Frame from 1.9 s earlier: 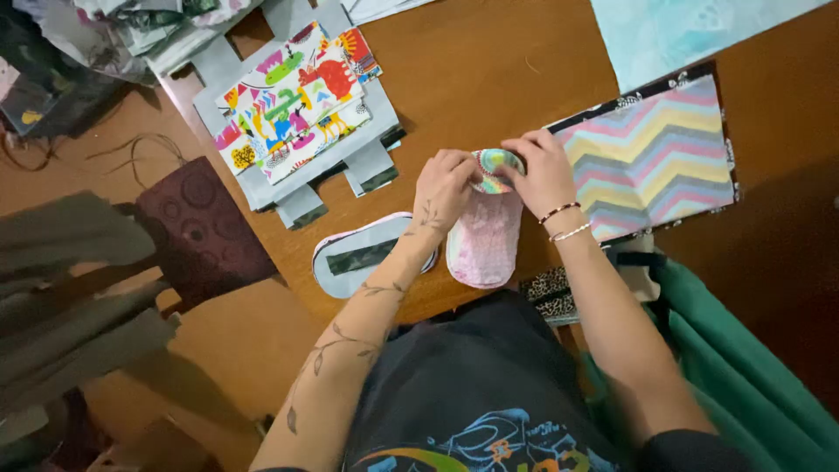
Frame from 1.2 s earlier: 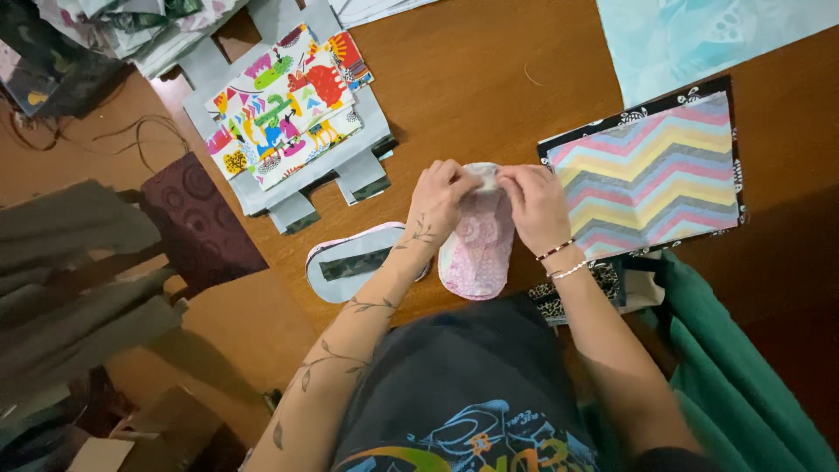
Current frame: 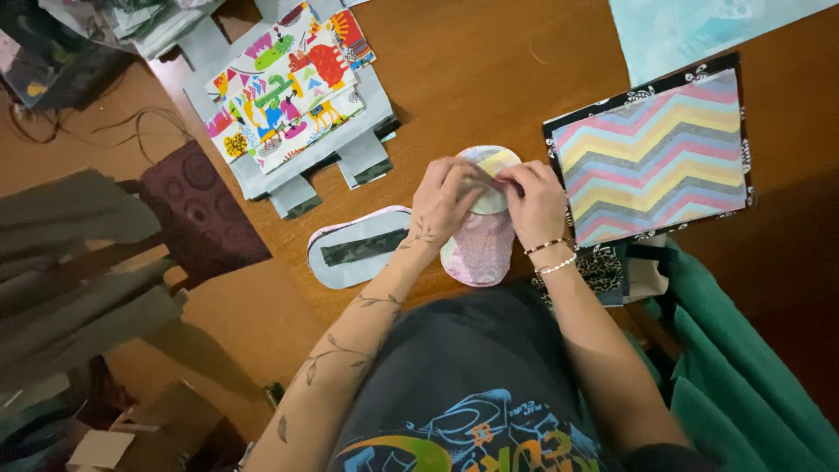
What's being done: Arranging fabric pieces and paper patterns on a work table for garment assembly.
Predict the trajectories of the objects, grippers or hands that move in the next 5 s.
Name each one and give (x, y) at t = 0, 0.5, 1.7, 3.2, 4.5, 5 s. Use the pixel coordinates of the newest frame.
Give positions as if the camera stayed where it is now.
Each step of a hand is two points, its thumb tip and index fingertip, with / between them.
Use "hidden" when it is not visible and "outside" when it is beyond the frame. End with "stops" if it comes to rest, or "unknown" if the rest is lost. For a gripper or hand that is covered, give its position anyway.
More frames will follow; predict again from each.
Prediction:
left hand: (481, 186)/(476, 175) (470, 193)/(479, 190) (474, 192)/(470, 201) (465, 190)/(477, 187) (468, 190)/(488, 190) (469, 186)/(488, 190)
right hand: (505, 182)/(499, 178) (508, 178)/(501, 173) (498, 201)/(495, 201) (519, 178)/(519, 178) (503, 178)/(515, 161) (505, 177)/(501, 176)

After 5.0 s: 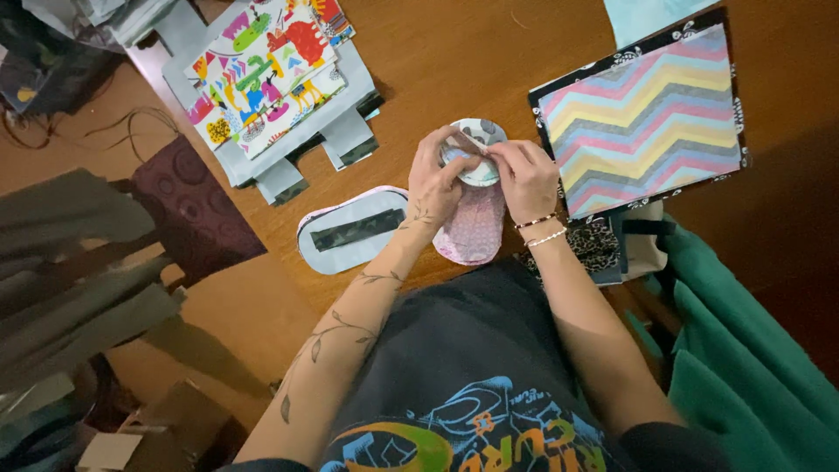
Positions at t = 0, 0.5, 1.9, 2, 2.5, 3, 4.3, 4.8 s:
right hand: (493, 151)/(489, 150) (499, 155)/(491, 158) (495, 136)/(494, 133) (486, 146)/(494, 130) (486, 150)/(496, 136) (494, 144)/(492, 137) (490, 145)/(493, 136) (501, 143)/(495, 145)

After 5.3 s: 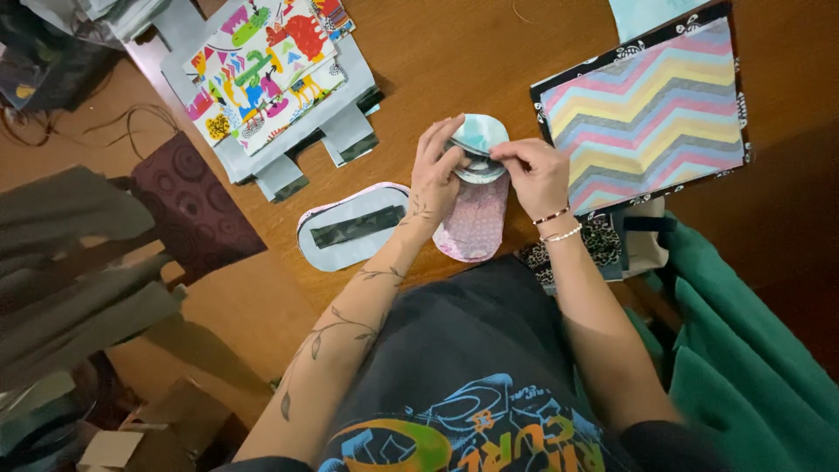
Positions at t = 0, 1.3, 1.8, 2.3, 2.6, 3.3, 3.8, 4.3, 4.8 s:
left hand: (464, 153)/(462, 163) (457, 153)/(468, 156) (467, 159)/(465, 119) (462, 141)/(449, 145) (468, 208)/(455, 199) (466, 212)/(461, 194) (443, 225)/(434, 211) (370, 224)/(360, 207) (369, 220)/(357, 185)
right hand: (501, 150)/(490, 156) (494, 145)/(487, 149) (538, 130)/(541, 113) (486, 171)/(475, 167) (483, 206)/(484, 200) (448, 168)/(457, 121) (461, 179)/(466, 103) (481, 172)/(501, 142) (500, 183)/(527, 112)

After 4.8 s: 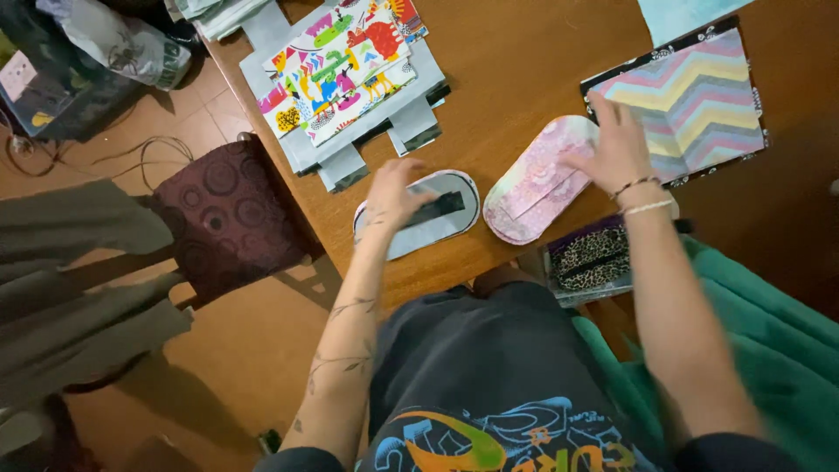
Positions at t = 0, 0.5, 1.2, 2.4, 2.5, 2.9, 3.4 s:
grey oval fabric stack with black strip: (417, 212) (414, 216) (430, 214) (544, 186) (544, 186) (550, 197) (609, 128)
left hand: (435, 200)/(426, 166) (383, 228)/(360, 205) (405, 222)/(392, 212) (526, 207)/(494, 167) (525, 208)/(496, 165) (527, 212)/(511, 194) (531, 118)/(534, 111)
right hand: (560, 162)/(589, 95) (446, 207)/(461, 178) (464, 198)/(470, 171) (566, 164)/(572, 141) (570, 166)/(574, 140) (590, 169)/(591, 147) (677, 135)/(697, 110)

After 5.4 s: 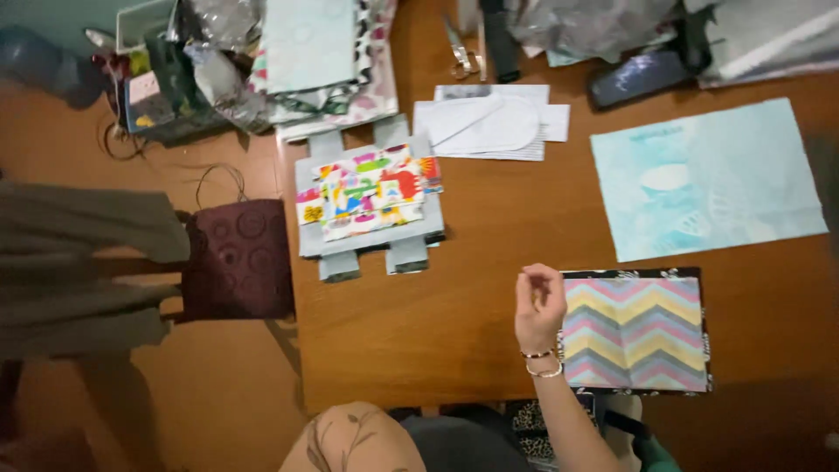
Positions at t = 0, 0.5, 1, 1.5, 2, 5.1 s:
right hand: (524, 274)/(530, 273) (395, 276)/(402, 256) (405, 254)/(417, 245) (429, 235)/(450, 233) (423, 232)/(446, 231) outside

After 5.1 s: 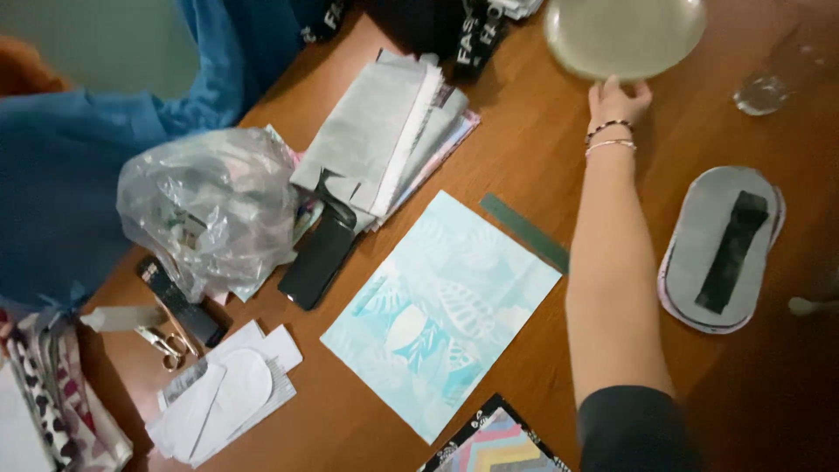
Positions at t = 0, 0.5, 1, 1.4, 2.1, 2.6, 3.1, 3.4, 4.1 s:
colorful print and grey fabric stack: hidden hidden outside outside outside outside outside (588, 250) (581, 181)
round beige plate: (624, 26) (638, 82) hidden hidden hidden hidden hidden hidden hidden
dark green ruler: (537, 243) (558, 253) (569, 291) (569, 303) (517, 289) (526, 305) (552, 395) stops
light blue patterned sheet: (439, 312) (439, 312) (440, 327) (417, 373) (358, 430) stops
right hand: (610, 77)/(625, 75) (537, 286)/(568, 250) (541, 308)/(559, 285) (534, 330)/(530, 296) (501, 322)/(509, 296) (524, 331)/(527, 311) outside outside outside

